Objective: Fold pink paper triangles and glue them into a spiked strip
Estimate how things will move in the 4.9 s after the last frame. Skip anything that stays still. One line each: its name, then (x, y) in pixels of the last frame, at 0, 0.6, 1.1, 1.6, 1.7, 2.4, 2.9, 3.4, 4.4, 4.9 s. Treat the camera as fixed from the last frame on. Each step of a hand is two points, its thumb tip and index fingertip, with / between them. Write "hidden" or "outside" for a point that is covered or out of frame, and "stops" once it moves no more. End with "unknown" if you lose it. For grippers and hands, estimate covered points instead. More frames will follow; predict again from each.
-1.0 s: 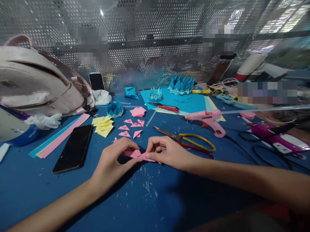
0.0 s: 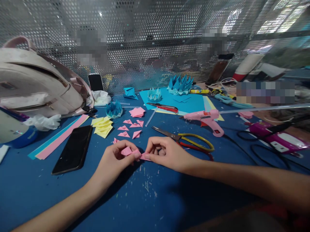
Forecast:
spiked strip of pink paper triangles: (136, 154) (134, 155) (136, 155) (147, 162) stops
scissors with yellow and red handles: (179, 138) (179, 138) (179, 138) (179, 138) (179, 138) (176, 136) (162, 173) (166, 179) (175, 188) (180, 183)
left hand: (141, 151)/(138, 154) (140, 151)/(137, 154) (140, 151)/(138, 156) (140, 161)/(142, 168) (142, 163)/(142, 169) (147, 188)/(147, 172) (146, 194)/(146, 174) (147, 196)/(147, 174) (148, 193)/(148, 170) (145, 189)/(148, 177)
right hand: (142, 157)/(149, 157) (139, 160)/(148, 158) (140, 160)/(146, 159) (152, 167)/(155, 157) (164, 159)/(165, 153) (190, 149)/(195, 147) (190, 185)/(169, 169) (191, 189)/(177, 168) (211, 209)/(182, 188) (213, 200)/(187, 180)

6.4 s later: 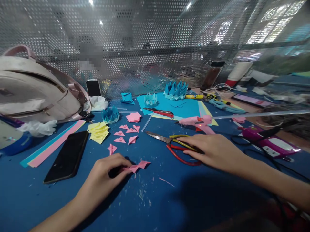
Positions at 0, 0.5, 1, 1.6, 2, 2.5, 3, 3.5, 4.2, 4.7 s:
spiked strip of pink paper triangles: (136, 167) (144, 162) (139, 156) (138, 158) (138, 144) (137, 149) (138, 158) (139, 159) (139, 158) (140, 156)
left hand: (131, 168)/(134, 168) (139, 162)/(143, 165) (142, 156)/(141, 157) (141, 156)/(142, 161) (142, 152)/(135, 138) (145, 153)/(141, 149) (144, 157)/(142, 155) (144, 156)/(143, 158) (140, 159)/(143, 159) (142, 156)/(145, 157)
right hand: (186, 147)/(177, 140) (155, 160)/(155, 156) (150, 156)/(151, 156) (150, 159)/(153, 161) (149, 145)/(149, 144) (149, 151)/(152, 150) (152, 152)/(153, 153) (155, 157)/(154, 160) (153, 153)/(154, 156) (152, 150)/(152, 154)

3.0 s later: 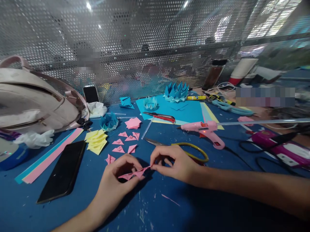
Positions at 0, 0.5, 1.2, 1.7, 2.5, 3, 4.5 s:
left hand: (143, 173)/(141, 170) (143, 171)/(142, 174) (139, 173)/(142, 175) (141, 171)/(145, 172) (144, 172)/(147, 175) (143, 171)/(148, 175) (144, 172)/(146, 173)
right hand: (152, 167)/(153, 167) (155, 173)/(154, 176) (153, 168)/(154, 171) (151, 166)/(151, 170) (152, 173)/(152, 176) (154, 173)/(153, 179) (152, 169)/(152, 174)

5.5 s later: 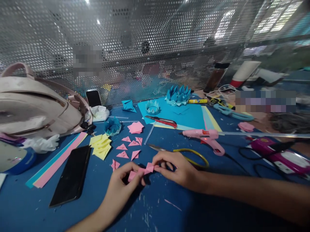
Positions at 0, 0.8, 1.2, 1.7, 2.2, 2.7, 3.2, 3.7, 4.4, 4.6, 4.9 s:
spiked strip of pink paper triangles: (141, 171) (139, 180) (139, 175) (134, 173) (132, 171) (133, 172) stops
pink hot glue gun: (205, 137) (205, 137) (205, 137) (205, 133) (178, 150) (173, 152) (173, 151) (173, 151) (173, 149) (174, 149) (176, 148)
left hand: (144, 168)/(144, 180) (140, 177)/(143, 181) (139, 173)/(142, 176) (134, 172)/(136, 175) (133, 167)/(136, 171) (135, 168)/(138, 173) (134, 169)/(138, 173) stops
right hand: (155, 168)/(153, 166) (189, 185)/(184, 187) (245, 160)/(236, 150) (204, 143)/(200, 140) (184, 164)/(181, 170) (180, 165)/(177, 173) (180, 163)/(177, 170) (180, 158)/(184, 171) (181, 157)/(188, 170) (181, 157)/(188, 170) (183, 159)/(190, 165)

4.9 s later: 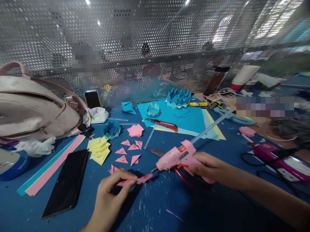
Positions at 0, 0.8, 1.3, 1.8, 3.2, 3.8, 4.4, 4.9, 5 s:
spiked strip of pink paper triangles: (135, 181) (133, 179) (139, 193) (138, 205) (140, 217) (136, 204) (132, 182) stops
pink hot glue gun: (180, 157) (234, 137) (219, 149) stops
folded pink paper triangle: (113, 169) (113, 169) (113, 169) (113, 169) (107, 175) (130, 167) (165, 173) (159, 171) (158, 172)
left hand: (133, 178)/(136, 181) (133, 177)/(136, 181) (138, 189)/(143, 196) (137, 199)/(141, 208) (139, 210)/(144, 220) (138, 199)/(140, 207) (136, 180)/(135, 186) stops
right hand: (186, 167)/(192, 173) (225, 147)/(226, 144) (223, 157)/(221, 151) unknown

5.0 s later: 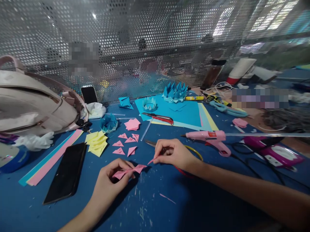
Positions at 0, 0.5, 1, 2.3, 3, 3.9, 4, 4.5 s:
spiked strip of pink paper triangles: (129, 171) (132, 171) (134, 166) (136, 169) stops
folded pink paper triangle: (153, 160) (150, 164) (152, 161) (152, 165) (152, 166) (151, 169) stops
right hand: (152, 163)/(157, 158) (147, 167)/(152, 163) (148, 158)/(150, 158) (149, 160)/(151, 161) (148, 162)/(150, 162) (147, 166)/(149, 165) (147, 166)/(149, 165) (146, 171)/(150, 167)

